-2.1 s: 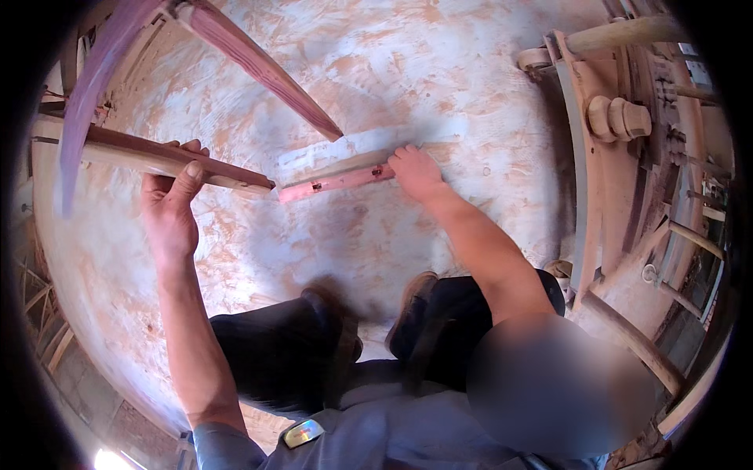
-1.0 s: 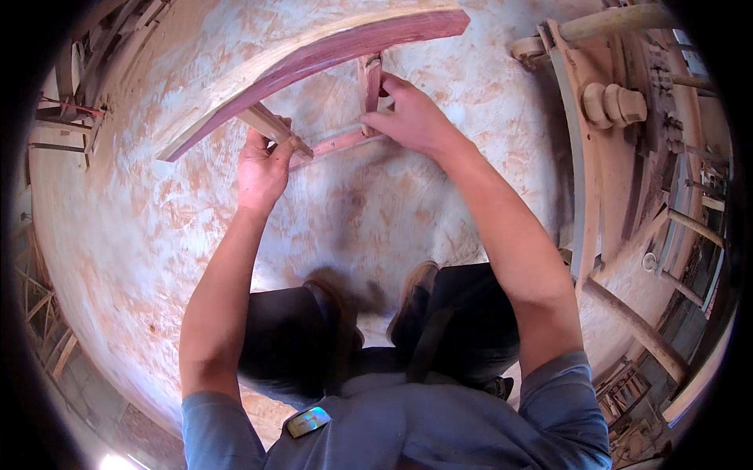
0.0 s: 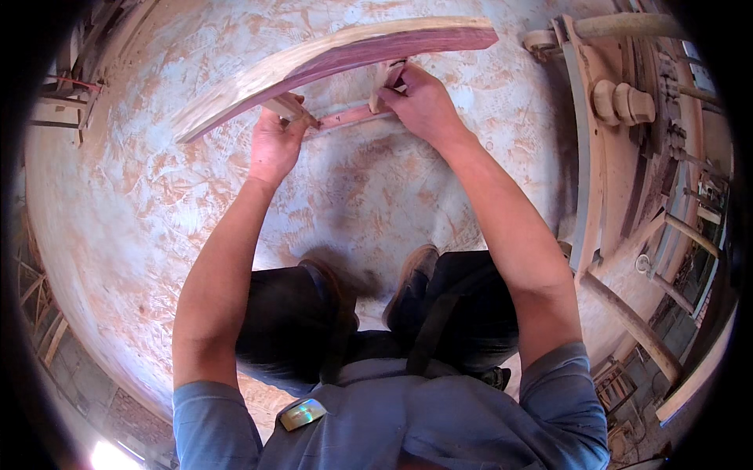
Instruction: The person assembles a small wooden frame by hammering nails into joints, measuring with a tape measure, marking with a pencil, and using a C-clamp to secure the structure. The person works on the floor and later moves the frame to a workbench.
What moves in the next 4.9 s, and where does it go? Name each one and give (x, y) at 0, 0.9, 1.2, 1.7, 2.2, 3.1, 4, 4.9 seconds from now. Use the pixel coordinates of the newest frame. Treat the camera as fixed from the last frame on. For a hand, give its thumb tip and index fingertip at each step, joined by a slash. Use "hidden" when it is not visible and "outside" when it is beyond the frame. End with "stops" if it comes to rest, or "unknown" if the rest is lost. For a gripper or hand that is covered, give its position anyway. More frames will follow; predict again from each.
wooden frame with purple rail and two struts: (332, 61) (340, 101) (345, 85) (327, 117) (347, 86) (340, 93) (310, 99) (300, 112)
claw hammer with dark handle: hidden hidden hidden hidden hidden (521, 165) (429, 214) (356, 179)
left hand: (306, 120)/(299, 104) (328, 186)/(325, 146) (355, 110)/(331, 82) (303, 148)/(283, 122) (348, 106)/(325, 89) (365, 94)/(344, 85) (257, 149)/(239, 101) (266, 143)/(247, 133)
right hand: (382, 89)/(394, 88) (379, 113)/(391, 108) (370, 101)/(383, 99) (665, 375)/(692, 351) unknown

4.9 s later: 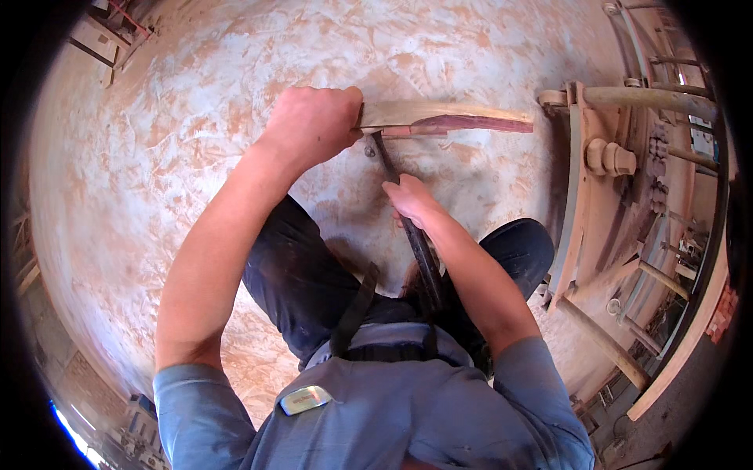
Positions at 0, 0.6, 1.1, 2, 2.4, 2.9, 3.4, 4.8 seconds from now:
claw hammer with dark handle: (394, 182) (400, 179) (394, 176) (411, 209) (409, 212) (409, 214) (451, 225) (498, 175)
left hand: (353, 130)/(339, 118) (356, 132)/(339, 118) (340, 136)/(324, 119) (351, 126)/(332, 111) (345, 125)/(327, 109) (345, 128)/(327, 113) (341, 136)/(326, 120) (315, 136)/(303, 117)
right hand: (385, 184)/(393, 193) (390, 183)/(401, 190) (385, 183)/(393, 188) (389, 179)/(396, 188) (386, 179)/(395, 187) (385, 180)/(393, 191) (459, 275)/(470, 263) (497, 225)/(498, 220)

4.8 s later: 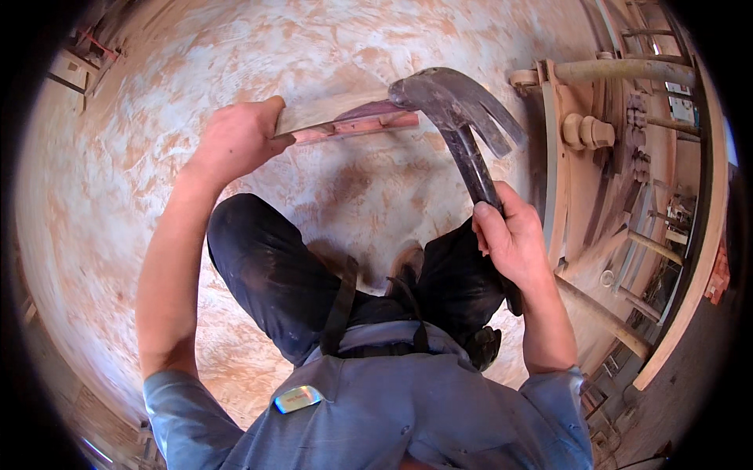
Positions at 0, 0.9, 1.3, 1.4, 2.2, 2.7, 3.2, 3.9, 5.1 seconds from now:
wooden frame with purple rail and two struts: (341, 110) (355, 116) (352, 105) (351, 103) (346, 113) (328, 111) (333, 109) (328, 112) (391, 101)
claw hammer with dark handle: (468, 159) (465, 158) (468, 158) (467, 158) (451, 158) (421, 148) (446, 135) (406, 134) (376, 183)
left hand: (282, 140)/(268, 122) (307, 136)/(288, 123) (304, 128)/(287, 110) (306, 128)/(288, 111) (285, 136)/(272, 117) (304, 130)/(284, 119) (301, 132)/(282, 119) (306, 132)/(289, 122) (379, 120)/(355, 97)
right hand: (474, 210)/(475, 204) (473, 203)/(471, 201) (476, 202)/(472, 198) (476, 201)/(472, 197) (462, 204)/(462, 198) (442, 201)/(446, 183) (448, 199)/(450, 177) (437, 189)/(450, 178) (367, 175)/(374, 192)

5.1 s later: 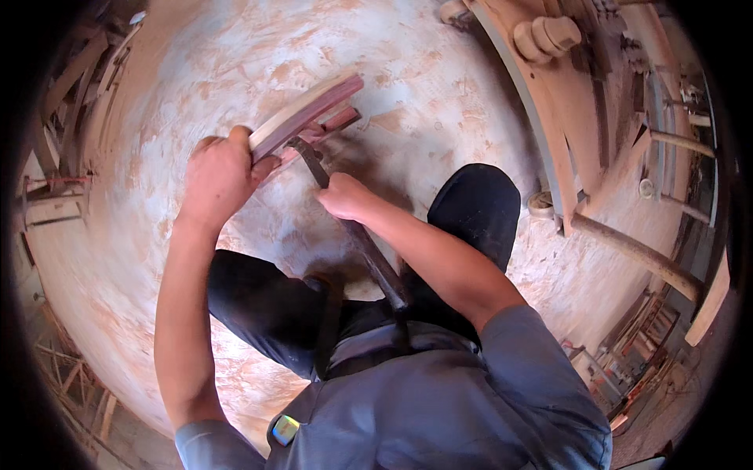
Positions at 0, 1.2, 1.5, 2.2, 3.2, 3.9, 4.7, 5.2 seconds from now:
wooden frame with purple rail and two struts: (277, 132) (277, 136) (281, 135) (294, 127) (254, 153) (256, 161) (253, 159) (280, 140)
short reddish wooden rail with mortises: (318, 135) (318, 135) (348, 124) hidden (264, 179) stops
claw hammer with dark handle: (332, 196) (374, 185) (388, 135) (392, 120) (379, 130) (294, 161) (338, 171) (375, 150)
left hand: (273, 157)/(241, 150) (278, 159)/(249, 151) (282, 151)/(258, 146) (295, 146)/(274, 141) (234, 184)/(209, 157) (236, 199)/(216, 195) (243, 195)/(214, 176) (282, 166)/(248, 137)
right hand: (318, 194)/(334, 204) (358, 184)/(368, 198) (372, 130)/(377, 137) (377, 108)/(385, 119) (398, 181)/(415, 173) (336, 235)/(342, 213) (369, 217)/(385, 204) (405, 188)/(419, 183)

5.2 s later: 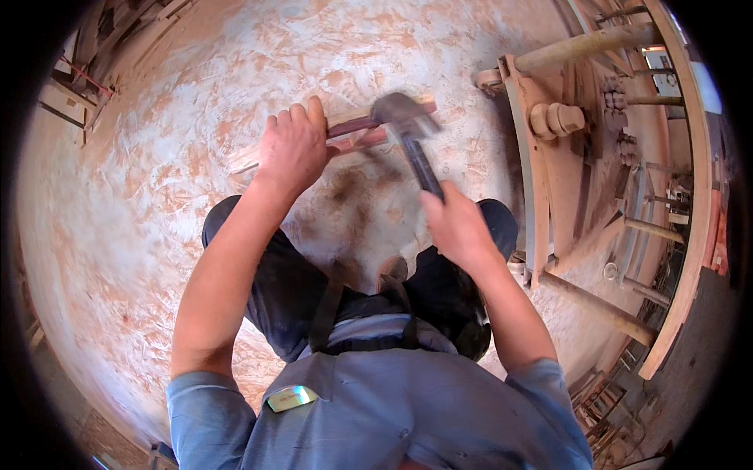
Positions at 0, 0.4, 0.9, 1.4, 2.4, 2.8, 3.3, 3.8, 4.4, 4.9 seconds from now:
wooden frame with purple rail and two struts: (335, 127) (334, 125) (299, 135) (331, 123) (332, 127) (334, 124) (337, 115) (267, 114) (260, 107) (245, 105)
short reddish wooden rail with mortises: (351, 145) (351, 145) (351, 145) (351, 145) (351, 145) (351, 145) (359, 144) (369, 134) (404, 88) (390, 55)
claw hammer with dark handle: (418, 159) (427, 160) (347, 166) (323, 167) (429, 132) (359, 154) (541, 166) (473, 198) (440, 214) (442, 212)
left hand: (327, 149)/(311, 112) (330, 151)/(312, 99) (273, 162)/(256, 116) (273, 164)/(256, 119) (320, 154)/(302, 100) (279, 168)/(255, 104) (317, 129)/(316, 98) (239, 121)/(229, 111) (234, 128)/(226, 121) (222, 129)/(216, 122)
right hand: (434, 193)/(441, 195) (438, 187)/(443, 192) (384, 202)/(395, 198) (354, 207)/(375, 201) (426, 177)/(435, 183) (365, 197)/(385, 196) (509, 194)/(515, 201) (455, 251)/(456, 253) (453, 243)/(456, 245) (465, 182)/(467, 185)

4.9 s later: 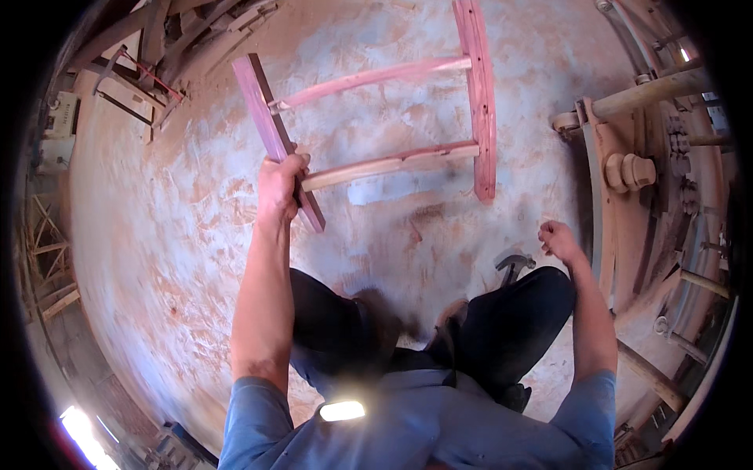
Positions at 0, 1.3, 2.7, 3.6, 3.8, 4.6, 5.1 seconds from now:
wooden frame with purple rail and two struts: (329, 135) (315, 140) (321, 135) (311, 128) (284, 129) (276, 139) (279, 130)
short reddish wooden rail with mortises: (481, 100) (437, 76) (467, 66) outside (161, 21) (143, 32) (166, 29)
thin reddish pencil-like stick: (415, 231) (415, 231) (412, 229) (424, 178) (426, 170) (447, 180) (457, 169)
left hand: (305, 157)/(298, 148) (284, 165)/(276, 160) (298, 161)/(291, 154) (313, 150)/(330, 149) (305, 145)/(334, 144) (309, 159)/(345, 153) (321, 158)/(331, 124)
right hand: (540, 233)/(541, 235) (417, 234)/(419, 233) (418, 239)/(420, 236) (435, 166)/(425, 165) (424, 167)/(412, 165) (436, 173)/(422, 171) (445, 167)/(437, 168)

